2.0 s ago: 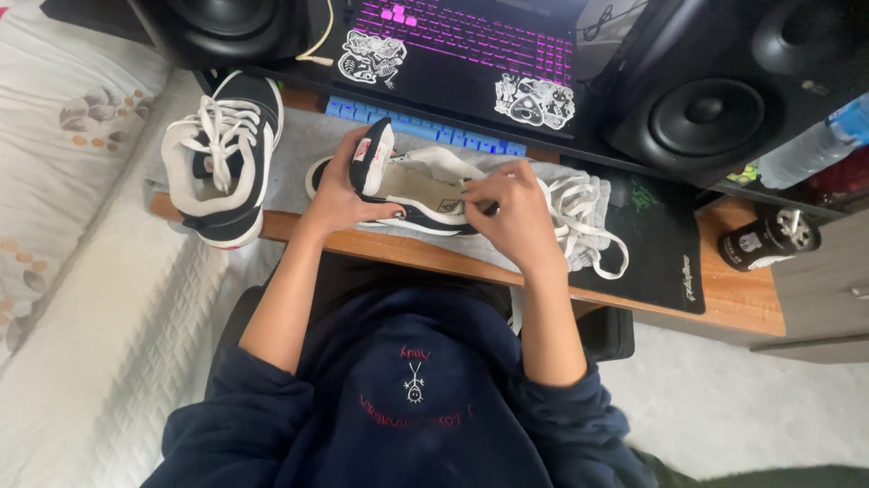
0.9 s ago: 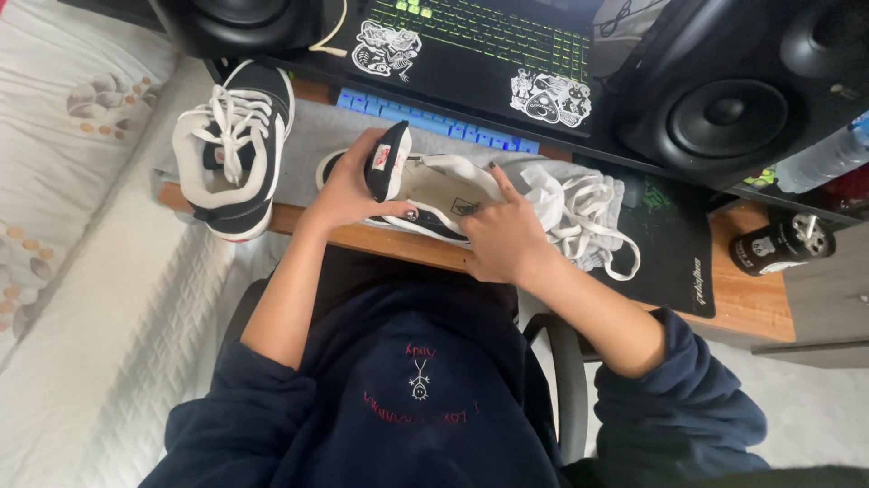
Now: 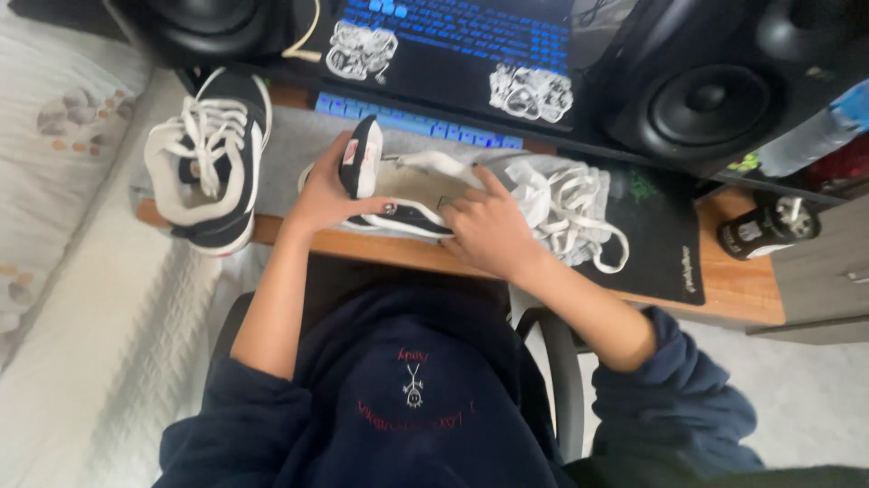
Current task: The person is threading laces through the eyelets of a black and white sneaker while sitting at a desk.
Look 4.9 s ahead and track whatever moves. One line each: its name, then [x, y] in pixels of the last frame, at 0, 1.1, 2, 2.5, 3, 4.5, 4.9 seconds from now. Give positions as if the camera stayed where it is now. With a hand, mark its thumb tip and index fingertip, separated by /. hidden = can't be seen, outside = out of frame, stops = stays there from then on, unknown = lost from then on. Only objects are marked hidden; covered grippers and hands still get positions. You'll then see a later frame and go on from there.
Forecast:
black and white sneaker, unlaced: [396, 194] [393, 194] [401, 190] [384, 212] [387, 229] [384, 206] [386, 203]
left hand: [401, 204]/[368, 137] [401, 238]/[382, 154] [396, 222]/[358, 142] [394, 245]/[357, 178] [388, 237]/[360, 185] [363, 184]/[361, 140] [359, 179]/[351, 141]
right hand: [445, 241]/[449, 217] [400, 250]/[402, 188] [469, 218]/[465, 200] [462, 187]/[428, 170] [411, 238]/[428, 214] [464, 194]/[472, 164] [541, 241]/[562, 203]

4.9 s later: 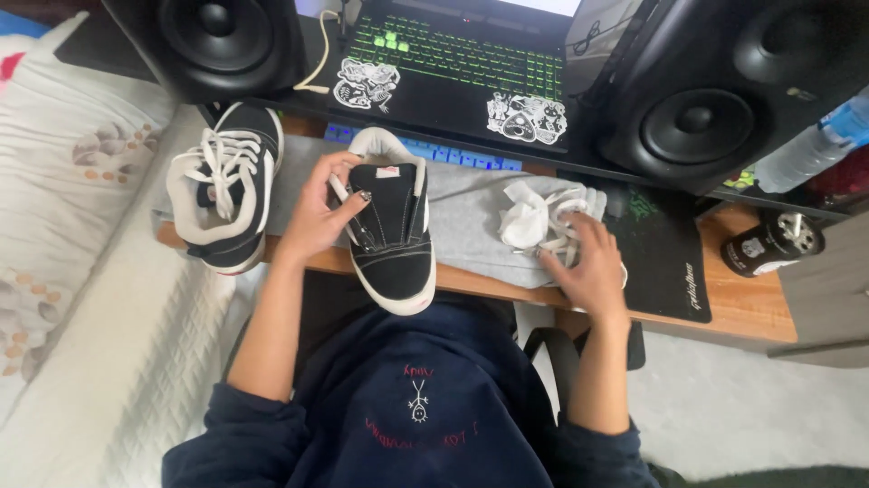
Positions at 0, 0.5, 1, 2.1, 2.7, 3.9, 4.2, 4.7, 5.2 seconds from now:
white shoelace: [570, 228] [654, 237] [580, 251] [478, 269] [454, 269] [508, 296] [448, 287] [447, 302] [444, 297]
left hand: [364, 199]/[357, 164] [407, 220]/[381, 164] [401, 212]/[383, 173] [399, 192]/[389, 172] [457, 275]/[459, 230] [368, 279]/[383, 260] [374, 279]/[399, 266] [396, 309]/[410, 305] [415, 309]/[425, 301]
right hand: [541, 257]/[561, 220] [676, 242]/[678, 237] [606, 247]/[617, 228] [507, 264]/[487, 223] [456, 287]/[467, 223] [637, 282]/[656, 293] [531, 253]/[549, 219] [454, 309]/[456, 327] [413, 329]/[411, 290]

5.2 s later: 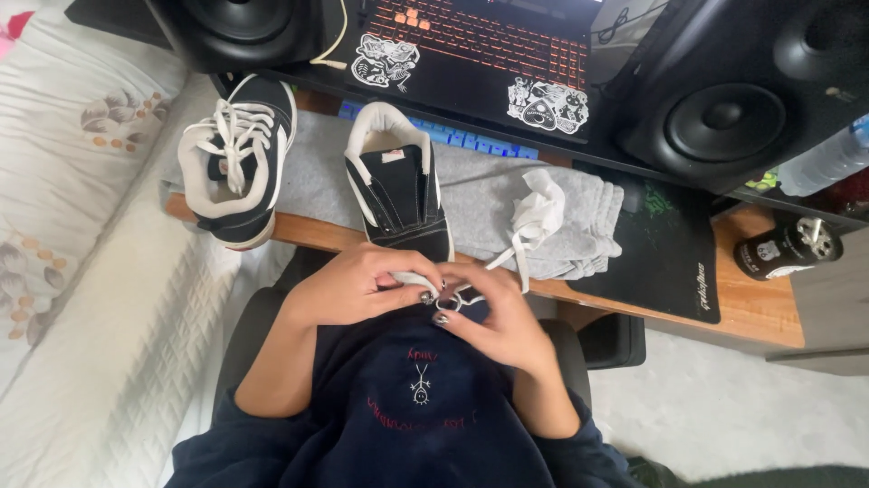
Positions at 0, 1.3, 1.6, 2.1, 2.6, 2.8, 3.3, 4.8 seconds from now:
left hand: [432, 292]/[443, 285] [422, 270]/[442, 264] [423, 270]/[445, 261] [417, 227]/[422, 209] [420, 218]/[415, 189] [417, 217]/[422, 194] [415, 218]/[422, 212] [421, 205]/[422, 207]
right hand: [428, 312]/[428, 273] [447, 283]/[444, 273] [445, 276]/[443, 269] [469, 247]/[464, 238] [463, 221]/[460, 219] [460, 219]/[457, 220] [445, 217]/[445, 214] [427, 220]/[423, 188]

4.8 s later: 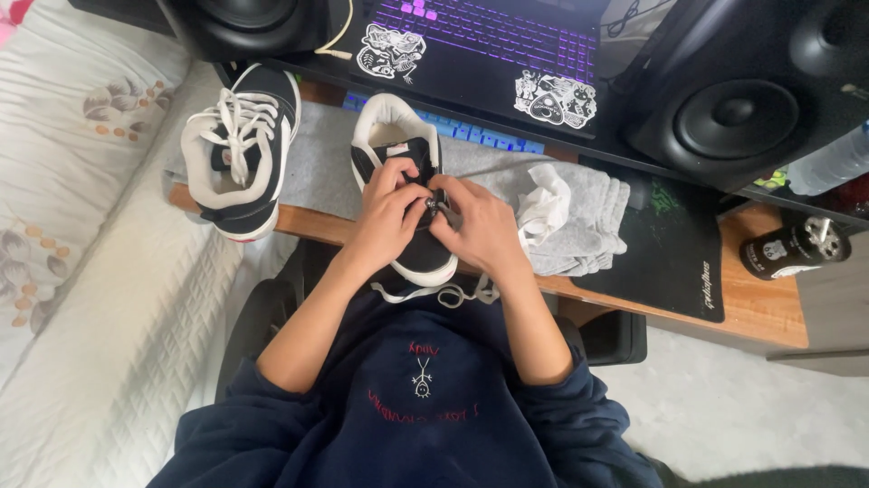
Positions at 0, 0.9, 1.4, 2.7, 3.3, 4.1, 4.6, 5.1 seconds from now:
white shoelace: [478, 282] [468, 259] [469, 259] [463, 260] [481, 266] [483, 285] [481, 269] [486, 271]
left hand: [425, 200]/[426, 202] [377, 148]/[388, 148] [337, 229]/[341, 247] [455, 247]/[451, 241] [467, 253]/[470, 249] [437, 219]/[432, 182] [499, 327]/[499, 280] [507, 317]/[514, 292]
right hand: [431, 216]/[428, 183] [427, 230]/[428, 216] [451, 318]/[449, 291] [466, 276]/[479, 249] [483, 280]/[484, 280] [506, 339]/[500, 344] [506, 272]/[502, 266] [516, 278]/[510, 262]

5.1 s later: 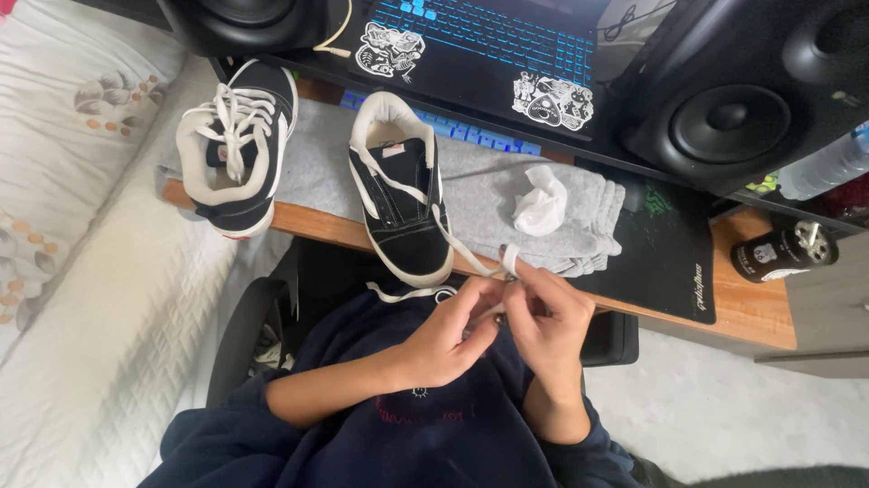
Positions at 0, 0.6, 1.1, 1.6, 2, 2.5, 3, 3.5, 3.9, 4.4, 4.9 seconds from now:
white shoelace: [485, 271] [474, 276] [462, 305] [479, 310] [477, 306] [472, 247] [453, 291] [505, 297] [501, 263] [502, 265] [442, 301]
left hand: [506, 318]/[514, 292] [477, 288]/[487, 287] [444, 324]/[452, 337] [452, 329]/[470, 311] [432, 307]/[420, 337] [327, 246]/[325, 282] [406, 298]/[414, 313] [395, 304]/[401, 325] [391, 283]/[384, 310] [392, 280]/[411, 272] [427, 304]/[424, 305]
right hand: [516, 279]/[510, 262] [486, 286]/[482, 275] [473, 323]/[474, 337] [515, 312]/[522, 331] [533, 296]/[521, 322] [616, 241]/[595, 246] [453, 313]/[464, 339] [653, 299]/[652, 320] [632, 234]/[615, 253] [659, 243]/[641, 272] [442, 297]/[426, 297]

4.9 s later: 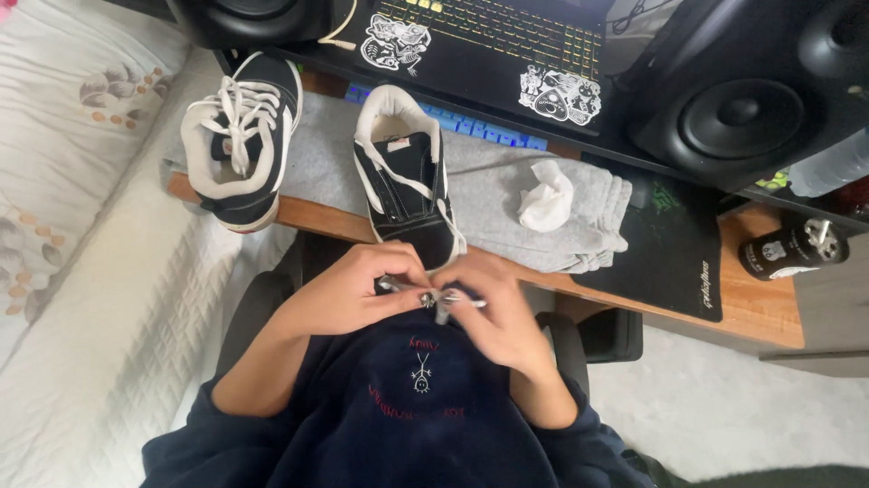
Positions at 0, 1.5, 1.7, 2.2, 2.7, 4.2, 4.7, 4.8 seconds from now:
white shoelace: [445, 296] [432, 317] [435, 319] [432, 328] [428, 321] [416, 347] stops
left hand: [430, 299]/[427, 299] [415, 287]/[422, 296] [418, 296]/[431, 306] [425, 314]/[434, 318] [412, 307]/[411, 315] [378, 232]/[382, 224] [375, 221]/[374, 218] [375, 220]/[373, 218]
right hand: [445, 291]/[429, 291] [417, 305]/[416, 295] [420, 302]/[425, 307] [415, 313]/[413, 311] [433, 266]/[425, 252] [410, 219]/[408, 209] [411, 214]/[402, 199] [411, 215]/[400, 200]

